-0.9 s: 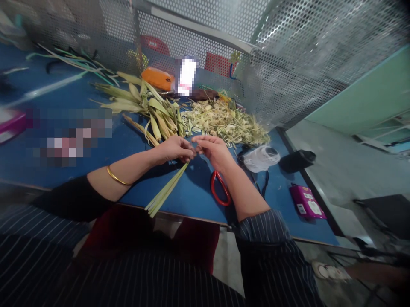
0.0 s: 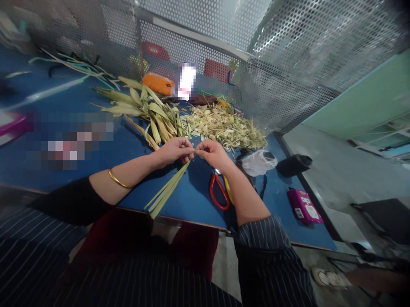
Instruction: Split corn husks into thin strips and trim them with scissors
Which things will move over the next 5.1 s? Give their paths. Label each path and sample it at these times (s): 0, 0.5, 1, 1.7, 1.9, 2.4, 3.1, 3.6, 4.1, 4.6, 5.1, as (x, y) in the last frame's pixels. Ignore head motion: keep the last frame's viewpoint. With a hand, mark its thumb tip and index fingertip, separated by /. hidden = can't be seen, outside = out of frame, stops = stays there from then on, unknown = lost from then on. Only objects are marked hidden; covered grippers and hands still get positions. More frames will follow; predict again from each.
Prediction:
small bundle of corn husk strips: (172, 184) (171, 181) (172, 179) (164, 172) (164, 173) (168, 173) (169, 167) (167, 167) (165, 176) (171, 174) (167, 157)
left hand: (196, 150)/(192, 151) (194, 150)/(192, 148) (194, 151)/(192, 149) (188, 146)/(191, 147) (189, 145)/(192, 146) (192, 145)/(193, 148) (188, 141)/(187, 145) (184, 141)/(181, 145) (190, 144)/(188, 149) (193, 140)/(190, 144) (194, 140)/(192, 145)
right hand: (195, 151)/(197, 153) (194, 154)/(198, 159) (191, 155)/(187, 145) (193, 149)/(191, 143) (191, 148)/(190, 146) (192, 147)/(192, 148) (200, 143)/(200, 146) (201, 140)/(201, 144) (194, 143)/(197, 150) (194, 144)/(194, 147) (203, 140)/(201, 143)

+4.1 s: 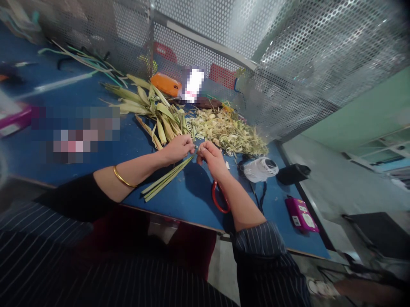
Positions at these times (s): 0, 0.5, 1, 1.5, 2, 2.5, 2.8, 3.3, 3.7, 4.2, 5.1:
small bundle of corn husk strips: (169, 177) (176, 175) (173, 158) (173, 157) (176, 147) (173, 143) (175, 142) (177, 138) (179, 138) (179, 139) (175, 157)
red and yellow handled scissors: (218, 188) (218, 188) (218, 188) (218, 188) (219, 179) (220, 180) (230, 175) (216, 173) (214, 166) (213, 166) (217, 179)
left hand: (195, 147)/(193, 151) (199, 143)/(196, 147) (201, 143)/(198, 148) (204, 146)/(197, 150) (201, 142)/(198, 143) (198, 138)/(196, 139) (196, 136)/(194, 137) (195, 135)/(193, 139) (195, 136)/(193, 140) (195, 137)/(192, 141) (204, 142)/(195, 145)
right hand: (200, 146)/(203, 153) (200, 147)/(199, 150) (209, 144)/(207, 147) (198, 157)/(196, 161) (216, 180)/(217, 175) (223, 190)/(224, 176) (231, 187)/(222, 172) (247, 167)/(206, 175) (240, 158)/(203, 166) (228, 156)/(200, 163) (204, 142)/(202, 144)

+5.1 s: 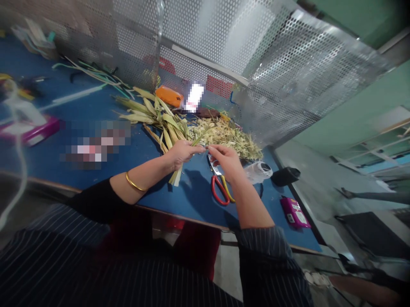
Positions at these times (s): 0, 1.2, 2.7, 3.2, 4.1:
small bundle of corn husk strips: (183, 162) (195, 168) (215, 158) (215, 156) (223, 157)
left hand: (209, 149)/(201, 151) (202, 147)/(208, 150) (219, 149)/(217, 147) (212, 144)/(210, 148) (225, 146)/(219, 151)
right hand: (209, 149)/(207, 150) (205, 152)/(200, 149) (234, 135)/(232, 140) (233, 135)/(231, 141) (240, 135)/(237, 139)

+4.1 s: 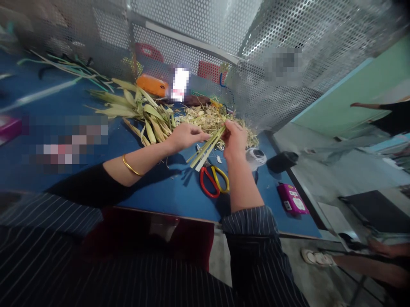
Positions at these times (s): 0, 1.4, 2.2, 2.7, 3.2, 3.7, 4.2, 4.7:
small bundle of corn husk strips: (209, 147) (204, 152) (189, 109) (179, 108) (181, 105) (195, 116) (194, 116) (200, 115)
left hand: (209, 134)/(204, 141) (198, 133)/(201, 134) (191, 136)/(190, 135) (191, 134)/(187, 140) (191, 130)/(191, 134) (198, 146)/(199, 147) (191, 136)/(191, 136) (199, 146)/(200, 145)
right hand: (226, 120)/(223, 125) (211, 124)/(210, 129) (191, 138)/(195, 139) (182, 143)/(189, 140) (195, 138)/(194, 138) (196, 131)/(202, 138) (199, 129)/(201, 134) (192, 139)/(197, 145)

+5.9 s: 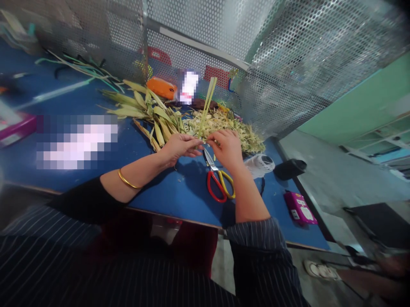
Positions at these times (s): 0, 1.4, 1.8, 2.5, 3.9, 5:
small bundle of corn husk strips: (205, 118) (208, 128) (205, 133) (202, 141) (198, 135) (197, 144)
left hand: (203, 141)/(202, 144) (204, 142)/(206, 146) (203, 158)/(205, 161) (207, 146)/(206, 148) (198, 132)/(199, 128) (206, 139)/(207, 137)
right hand: (209, 141)/(208, 142) (212, 132)/(215, 142) (200, 142)/(198, 145) (210, 134)/(208, 136) (205, 138)/(206, 142) (216, 133)/(210, 139)

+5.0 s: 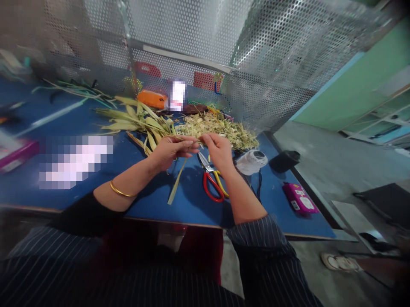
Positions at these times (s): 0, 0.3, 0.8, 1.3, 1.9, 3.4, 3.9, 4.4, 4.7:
small bundle of corn husk strips: (188, 148) (185, 160) (185, 157) (183, 151) (183, 152) (197, 148) (194, 150) (187, 149) (196, 142)
left hand: (195, 142)/(197, 141) (204, 165)/(204, 169) (187, 141)/(188, 143) (182, 138)/(187, 136) (183, 141)/(185, 139) (193, 149)/(197, 148) (196, 145)/(193, 146) (188, 138)/(186, 138) (194, 145)/(195, 144)
right hand: (204, 136)/(200, 142) (190, 150)/(191, 152) (187, 158)/(182, 157) (186, 157)/(182, 153) (185, 160)/(179, 156) (203, 143)/(204, 145) (197, 146)/(199, 150) (192, 152)/(184, 150) (201, 141)/(197, 141)

